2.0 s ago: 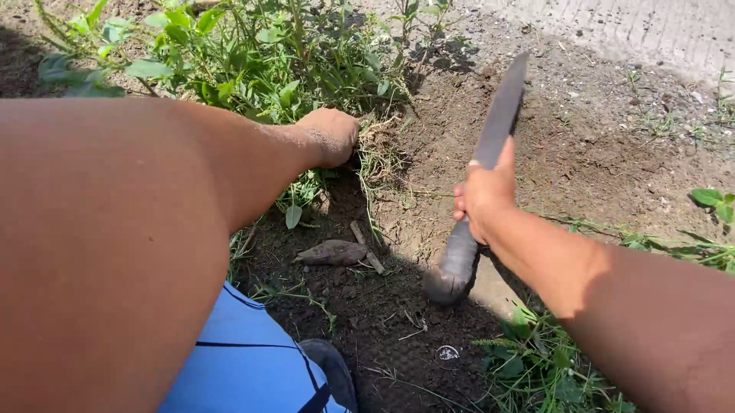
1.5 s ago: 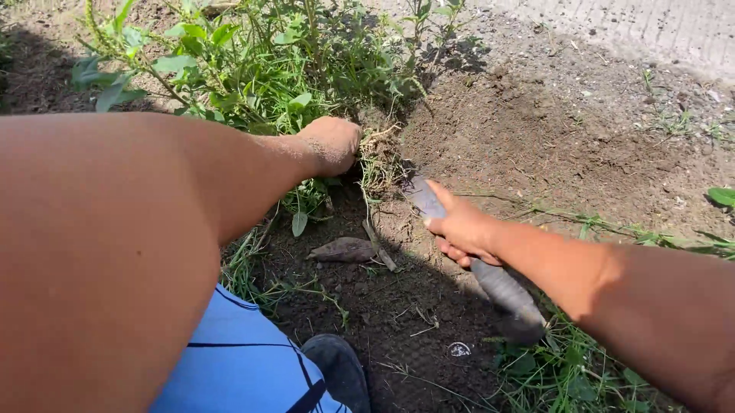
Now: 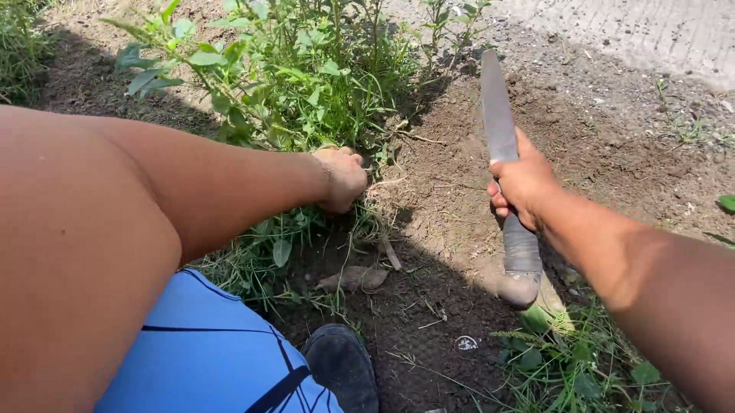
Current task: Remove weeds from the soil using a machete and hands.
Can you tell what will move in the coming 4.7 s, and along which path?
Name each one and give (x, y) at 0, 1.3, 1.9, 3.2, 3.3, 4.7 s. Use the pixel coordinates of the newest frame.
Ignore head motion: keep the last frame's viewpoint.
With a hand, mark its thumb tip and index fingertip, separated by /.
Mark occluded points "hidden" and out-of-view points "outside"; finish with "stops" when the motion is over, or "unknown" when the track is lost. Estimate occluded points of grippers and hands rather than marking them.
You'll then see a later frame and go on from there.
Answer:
machete with black wrapped handle: (509, 181) (485, 167) (442, 247) (481, 206) (500, 195) (532, 212)
bunch of grassy weeds with roots: (316, 189) (301, 166) (258, 215) (325, 153) (360, 180) (397, 235)
left hand: (332, 202)/(334, 195) (331, 171)/(325, 173) (273, 211)/(283, 205) (355, 149)/(355, 151) (368, 173)/(368, 175) (403, 237)/(428, 222)
right hand: (485, 174)/(491, 135) (471, 160)/(503, 118) (421, 236)/(412, 191) (459, 199)/(467, 157) (480, 185)/(492, 140) (512, 203)/(533, 161)

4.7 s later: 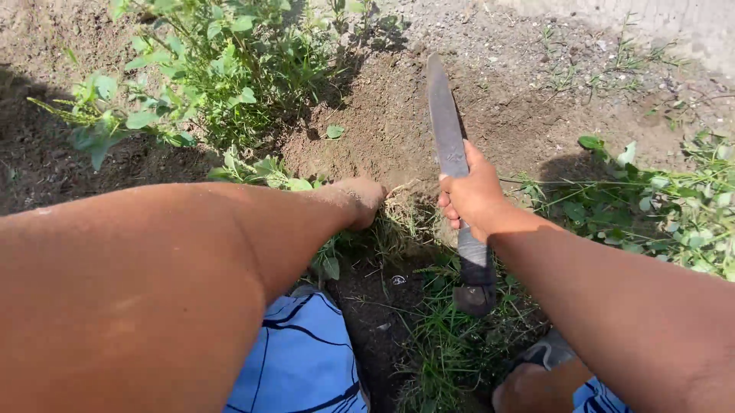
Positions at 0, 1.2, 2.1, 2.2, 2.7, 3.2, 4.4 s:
machete with black wrapped handle: (459, 186) outside outside outside outside outside (386, 308)
bunch of grassy weeds with roots: (350, 216) outside outside outside outside hidden hidden
left hand: (356, 218)/(378, 200) outside outside outside outside/(124, 411) outside/(170, 405) (329, 229)/(339, 222)
right hand: (441, 180)/(458, 139) outside outside outside outside outside/(438, 409) (369, 279)/(384, 246)

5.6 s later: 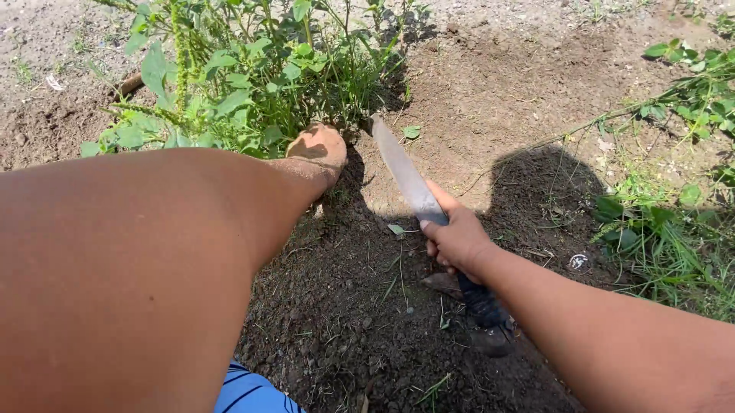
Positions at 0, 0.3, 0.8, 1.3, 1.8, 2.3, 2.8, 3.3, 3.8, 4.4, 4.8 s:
machete with black wrapped handle: (441, 233) (435, 259) (457, 241) (451, 259) (454, 249) (453, 280) (440, 270) (451, 237) (450, 234) (425, 269) (399, 271)
broadleaf weed clump with seed spikes: (224, 120) (228, 132) (205, 142) (245, 160) (237, 139) (211, 145) (192, 137) (240, 145) (237, 148) (237, 146) (225, 137)
left hand: (340, 133)/(346, 139) (339, 165)/(329, 168) (335, 176)/(324, 184) (357, 209)/(367, 198) (337, 188)/(331, 183) (321, 177)/(311, 184) (330, 196)/(314, 204) (335, 206)/(345, 180) (370, 189)/(352, 190) (358, 189)/(353, 185) (351, 149)/(344, 148)
right hand: (420, 232)/(421, 188) (415, 251)/(415, 211) (438, 245)/(429, 203) (430, 252)/(421, 209) (445, 235)/(446, 201) (416, 269)/(405, 230) (423, 275)/(403, 238) (431, 229)/(429, 200) (431, 226)/(428, 200) (414, 236)/(420, 201) (393, 242)/(397, 207)

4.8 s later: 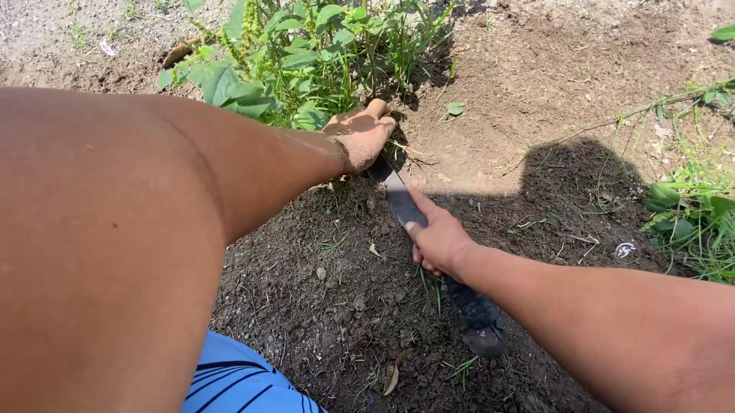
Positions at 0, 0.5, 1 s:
machete with black wrapped handle: (427, 243) (460, 198) (470, 186)
broadleaf weed clump with seed spikes: (270, 109) (255, 84) (230, 100)
left hand: (387, 122)/(380, 122) (342, 125)/(333, 124) (349, 133)/(329, 133)
right hand: (423, 214)/(429, 181) (447, 193)/(451, 144) (446, 192)/(447, 148)

